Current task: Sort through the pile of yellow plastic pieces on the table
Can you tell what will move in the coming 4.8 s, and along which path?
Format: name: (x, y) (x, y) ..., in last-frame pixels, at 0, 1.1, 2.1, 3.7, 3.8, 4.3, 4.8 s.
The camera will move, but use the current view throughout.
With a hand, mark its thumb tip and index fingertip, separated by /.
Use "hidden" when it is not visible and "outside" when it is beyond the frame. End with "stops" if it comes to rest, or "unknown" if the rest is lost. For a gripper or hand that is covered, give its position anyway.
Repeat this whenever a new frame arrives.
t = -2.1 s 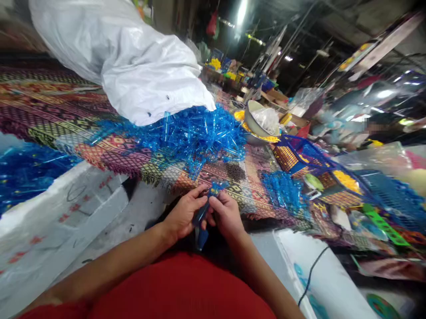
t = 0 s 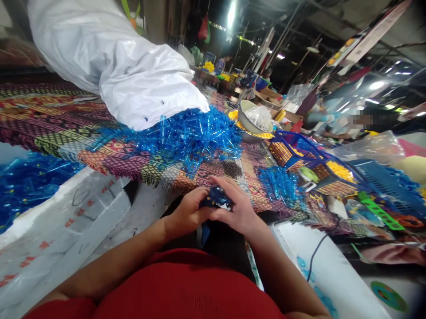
bunch of blue plastic tubes: (216, 198) (207, 196) (206, 205) hidden hidden hidden hidden
left hand: (216, 207)/(215, 203) (207, 203)/(204, 200) (202, 209)/(200, 207) unknown
right hand: (212, 212)/(212, 182) (210, 200)/(206, 186) (210, 202)/(206, 197) (215, 180)/(213, 177) (204, 172)/(202, 170) (202, 169)/(207, 160) (208, 174)/(210, 165)

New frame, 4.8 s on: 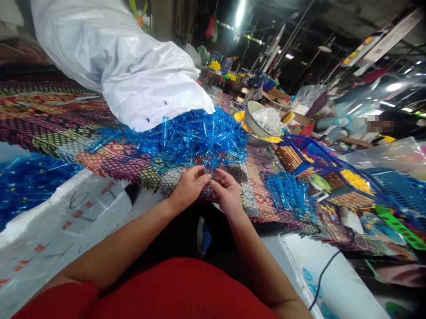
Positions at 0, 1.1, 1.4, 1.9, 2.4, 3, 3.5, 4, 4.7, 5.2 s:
blue plastic tubes: (206, 175) (208, 175) (213, 197) (203, 193) (202, 198) (211, 202) (214, 173) (207, 167) (172, 169) (170, 171)
left hand: (208, 176)/(209, 176) (217, 177)/(214, 177) (223, 191)/(220, 193) (211, 194)/(210, 197) (208, 198)/(207, 200) (218, 202)/(217, 204) (222, 172)/(221, 172) (214, 171)/(213, 170) (180, 165)/(177, 161) (180, 163)/(180, 161)
right hand: (210, 182)/(214, 170) (247, 184)/(244, 185) (237, 187)/(237, 186) (228, 186)/(227, 186) (228, 183)/(227, 185) (258, 188)/(256, 186) (240, 168)/(236, 168) (238, 161)/(232, 159) (218, 162)/(217, 158) (211, 166)/(208, 160)

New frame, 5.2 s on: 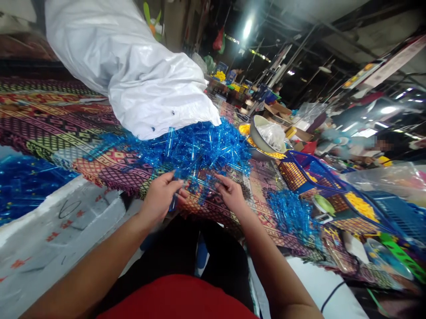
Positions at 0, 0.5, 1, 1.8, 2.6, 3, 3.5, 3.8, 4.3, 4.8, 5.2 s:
blue plastic tubes: (175, 188) (171, 177) (173, 186) hidden hidden hidden hidden hidden hidden hidden hidden
clear blue plastic tube: hidden hidden hidden (267, 230) (278, 289) (285, 253) hidden hidden hidden hidden hidden
left hand: (186, 180)/(186, 177) (182, 173)/(178, 163) (180, 180)/(175, 167) (207, 190)/(203, 182) (208, 194)/(203, 188) (208, 193)/(203, 188) (208, 192)/(203, 188) (207, 191)/(203, 187) (205, 188)/(202, 183) (206, 190)/(207, 179) (203, 189)/(203, 181)
right hand: (216, 183)/(213, 175) (220, 187)/(217, 180) (203, 185)/(191, 183) (281, 218)/(278, 213) (289, 277)/(291, 277) (298, 243)/(297, 234) (284, 190)/(283, 185) (229, 177)/(230, 176) (230, 176)/(232, 174) (207, 177)/(212, 171) (216, 190)/(214, 180)

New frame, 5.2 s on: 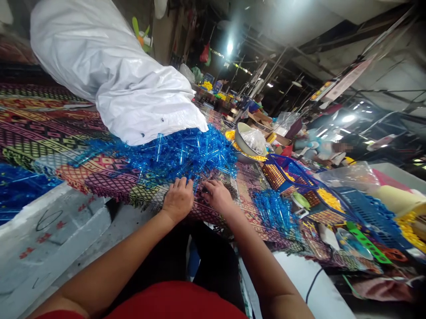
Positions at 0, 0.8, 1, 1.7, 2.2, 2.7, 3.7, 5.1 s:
small blue plastic piece: (203, 189) (236, 222) (258, 259) hidden hidden hidden hidden hidden
enamel bowl with plastic bag of springs: (251, 141) (251, 141) (251, 141) (251, 141) (251, 141) (251, 141) (253, 138) (234, 154)
left hand: (193, 191)/(193, 184) (200, 194)/(202, 186) (198, 191)/(197, 187) (212, 198)/(221, 191) (224, 191)/(228, 194) (237, 171)/(242, 173) (229, 165)/(231, 166) (225, 162)/(225, 158)
right hand: (205, 192)/(203, 183) (241, 223)/(236, 210) (266, 265)/(255, 251) (257, 227)/(254, 222) (250, 223)/(247, 225) (257, 164)/(259, 162) (248, 150)/(251, 149) (240, 162)/(239, 163)

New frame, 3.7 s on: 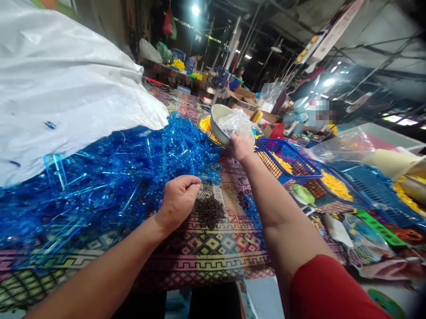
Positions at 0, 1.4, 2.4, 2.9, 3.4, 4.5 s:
enamel bowl with plastic bag of springs: (232, 126) (201, 163) (192, 162) (192, 163) (197, 165) (191, 161)
left hand: (197, 184)/(202, 183) (188, 182)/(189, 172) (184, 182)/(184, 171) (185, 184)/(185, 181) (186, 184)/(188, 176) (184, 180)/(182, 170)
right hand: (228, 144)/(232, 141) (213, 176)/(213, 175) (190, 183)/(193, 170) (187, 185)/(190, 170) (192, 183)/(191, 177) (235, 180)/(236, 178)

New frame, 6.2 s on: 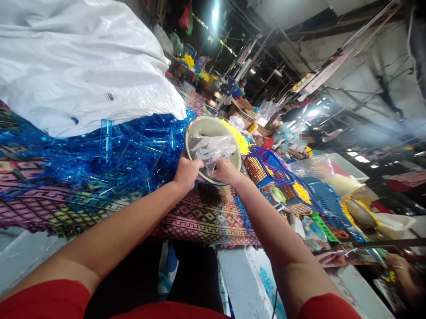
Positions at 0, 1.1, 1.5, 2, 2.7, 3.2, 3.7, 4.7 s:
enamel bowl with plastic bag of springs: (213, 151) (214, 153) (207, 143) (208, 145) (214, 150) (232, 164) (284, 163) (290, 162)
left hand: (204, 163)/(200, 151) (206, 165)/(200, 155) (201, 158)/(192, 145) (201, 159)/(193, 147) (204, 161)/(199, 151) (216, 166)/(210, 152) (218, 169)/(214, 162) (214, 175)/(215, 168)
right hand: (207, 172)/(204, 167) (222, 170)/(225, 167) (231, 189)/(234, 186) (230, 207)/(229, 208) (240, 186)/(235, 185) (241, 187)/(242, 180) (287, 179)/(289, 177) (250, 166)/(247, 168)

